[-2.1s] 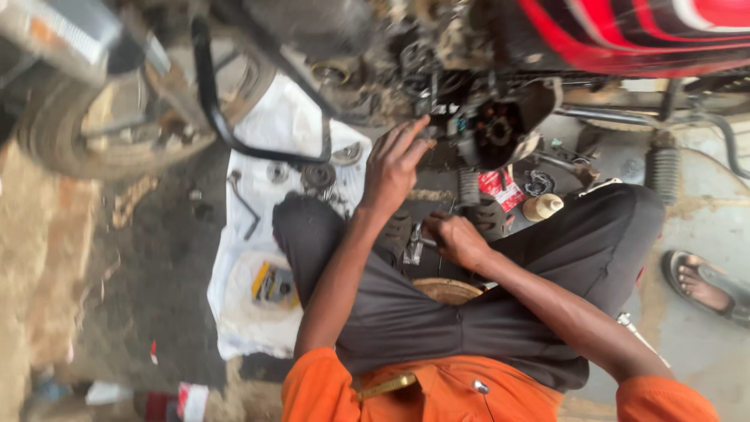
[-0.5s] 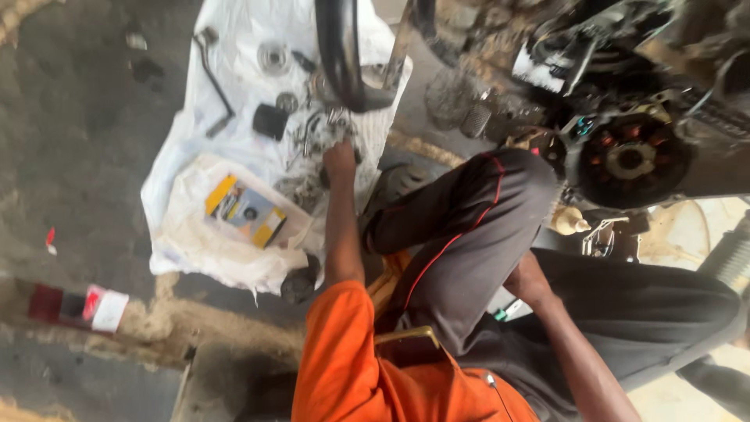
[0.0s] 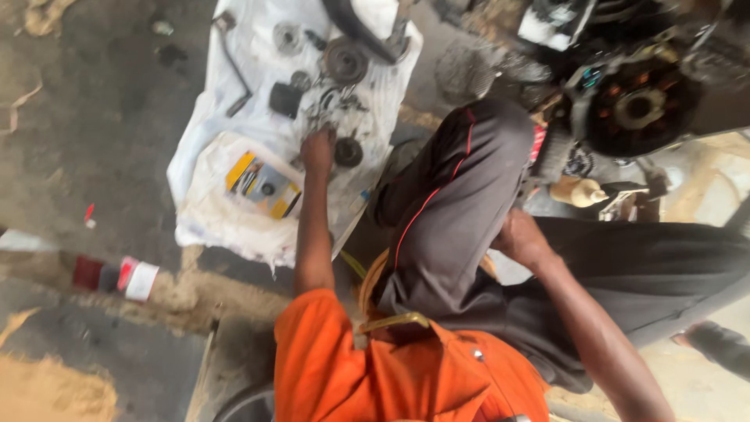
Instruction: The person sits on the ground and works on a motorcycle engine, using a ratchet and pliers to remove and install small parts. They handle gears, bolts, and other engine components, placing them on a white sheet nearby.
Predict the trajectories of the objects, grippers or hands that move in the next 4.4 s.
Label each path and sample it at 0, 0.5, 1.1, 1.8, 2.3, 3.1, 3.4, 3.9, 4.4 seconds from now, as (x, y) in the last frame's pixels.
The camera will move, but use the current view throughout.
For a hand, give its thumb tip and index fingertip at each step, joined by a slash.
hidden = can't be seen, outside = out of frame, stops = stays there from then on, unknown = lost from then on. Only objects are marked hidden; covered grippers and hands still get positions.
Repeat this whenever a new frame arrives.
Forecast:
long thin metal bolt: hidden (317, 124) (350, 116) outside outside outside outside outside outside
left hand: (336, 128)/(333, 121) (303, 131)/(310, 119) (329, 152)/(349, 147) outside outside/(401, 0) outside outside (414, 3)/outside (409, 1)/outside
right hand: (486, 240)/(484, 226) (492, 236)/(491, 226) (471, 224)/(474, 226) (423, 223)/(414, 205) (423, 223)/(412, 203) (422, 220)/(412, 202) (422, 218)/(413, 200) (424, 221)/(416, 199) (428, 219)/(420, 198)

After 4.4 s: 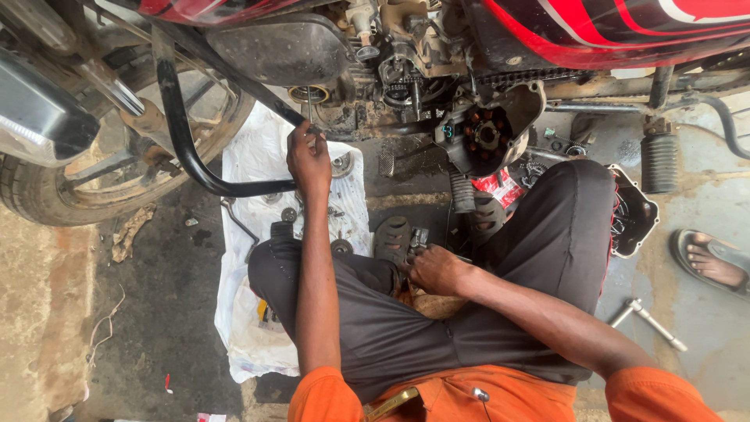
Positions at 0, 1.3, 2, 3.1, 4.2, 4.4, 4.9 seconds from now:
small metal engine fitting: hidden hidden hidden (321, 274) (373, 224) (390, 208) (424, 137)
left hand: (320, 137)/(307, 121) (387, 132)/(388, 86) (397, 126)/(384, 82) (315, 273)/(311, 263) (290, 268)/(277, 269) (316, 252)/(298, 242) (412, 145)/(393, 91)
right hand: (417, 277)/(405, 262) (413, 278)/(402, 265) (426, 274)/(415, 261) (470, 273)/(466, 265) (444, 262)/(439, 248) (403, 218)/(397, 212) (424, 131)/(422, 127)

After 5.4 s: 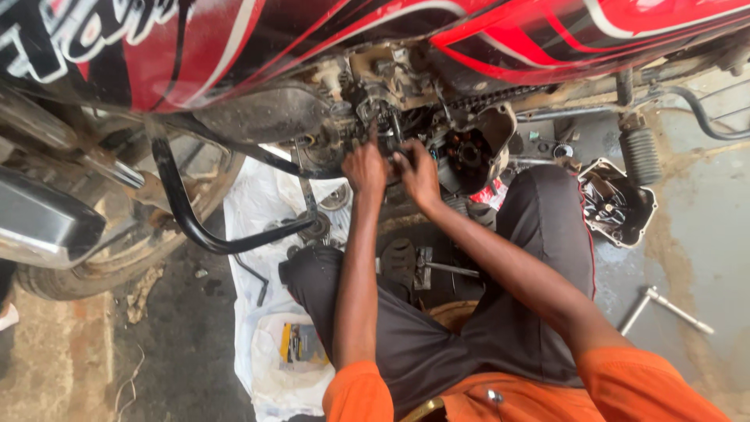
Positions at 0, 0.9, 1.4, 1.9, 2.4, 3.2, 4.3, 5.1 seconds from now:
small metal engine fitting: (396, 158) (388, 129) (385, 139) hidden hidden hidden hidden hidden
left hand: (379, 157)/(369, 113) (389, 158)/(378, 113) (322, 162)/(326, 157) (287, 193)/(267, 176) (287, 191)/(260, 173) (288, 191)/(260, 171) (385, 160)/(373, 117) (397, 135)/(374, 107)
right hand: (397, 152)/(401, 146) (394, 126)/(393, 116) (385, 142)/(386, 133) (296, 165)/(287, 146) (293, 166)/(285, 143) (296, 159)/(293, 150) (383, 111)/(386, 106) (385, 109)/(394, 108)

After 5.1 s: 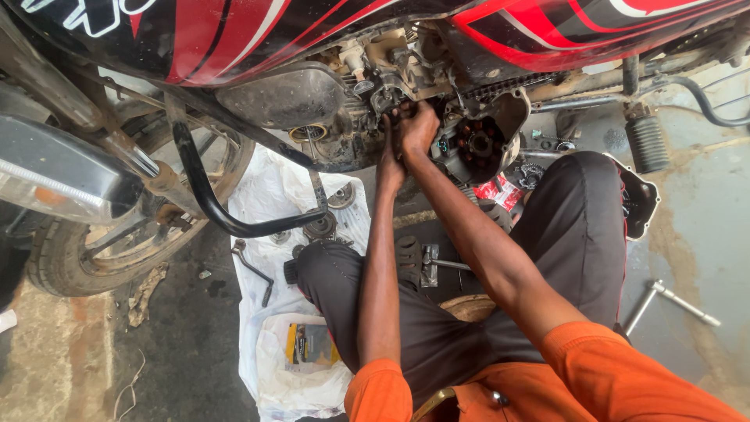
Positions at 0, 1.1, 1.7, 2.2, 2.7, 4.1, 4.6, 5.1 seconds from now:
left hand: (408, 128)/(385, 101) (413, 140)/(386, 105) (406, 136)/(385, 107) (386, 128)/(380, 107) (383, 120)/(385, 101) (263, 153)/(241, 155) (308, 142)/(261, 140) (289, 141)/(255, 147)
right hand: (397, 102)/(406, 101) (400, 104)/(404, 100) (398, 105)/(404, 104) (403, 105)/(403, 107) (401, 99)/(406, 105) (461, 268)/(464, 262) (457, 267)/(458, 262) (453, 265)/(454, 259)

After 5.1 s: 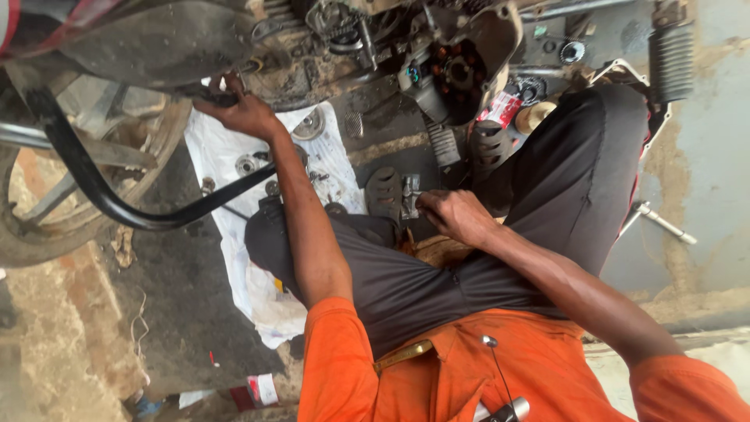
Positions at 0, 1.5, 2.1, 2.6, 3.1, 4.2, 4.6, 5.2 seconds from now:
left hand: (224, 70)/(182, 82) (243, 68)/(212, 73) (244, 78)/(213, 98) (246, 90)/(236, 102) (248, 97)/(243, 103) (258, 209)/(263, 194) (256, 239)/(250, 232) (279, 182)/(271, 174)
right hand: (423, 212)/(424, 204) (427, 204)/(430, 197) (428, 207)/(428, 196) (428, 207)/(428, 196) (429, 208)/(431, 201) (449, 210)/(442, 198) (482, 200)/(468, 186) (503, 203)/(501, 196)

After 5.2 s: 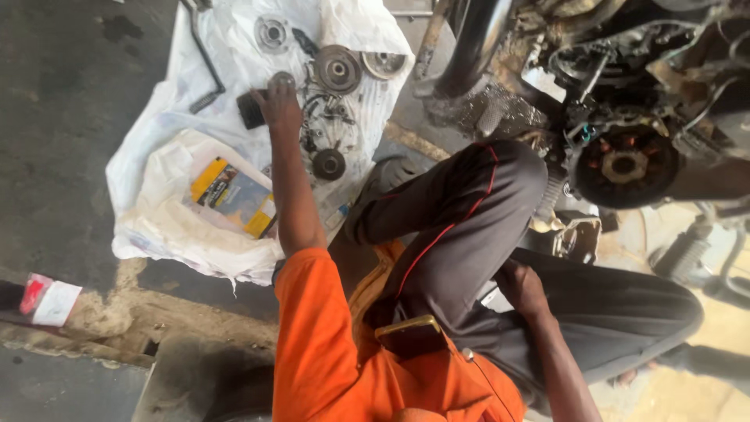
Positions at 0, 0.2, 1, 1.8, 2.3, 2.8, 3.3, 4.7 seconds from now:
small toothed cam sprocket: (282, 81) (282, 81) (267, 77) (365, 129) (461, 179) (456, 109) hidden hidden
left hand: (294, 90)/(289, 72) (302, 110)/(300, 104) (293, 77)/(282, 64) (500, 222)/(550, 190) (451, 146)/(471, 123) (278, 7)/outside outside outside
right hand: (494, 272)/(494, 265) (498, 276)/(497, 268) (491, 276)/(491, 272) (491, 258)/(515, 180) (476, 134)/(483, 113) (463, 62)/(447, 61) outside (416, 263)/(408, 264)

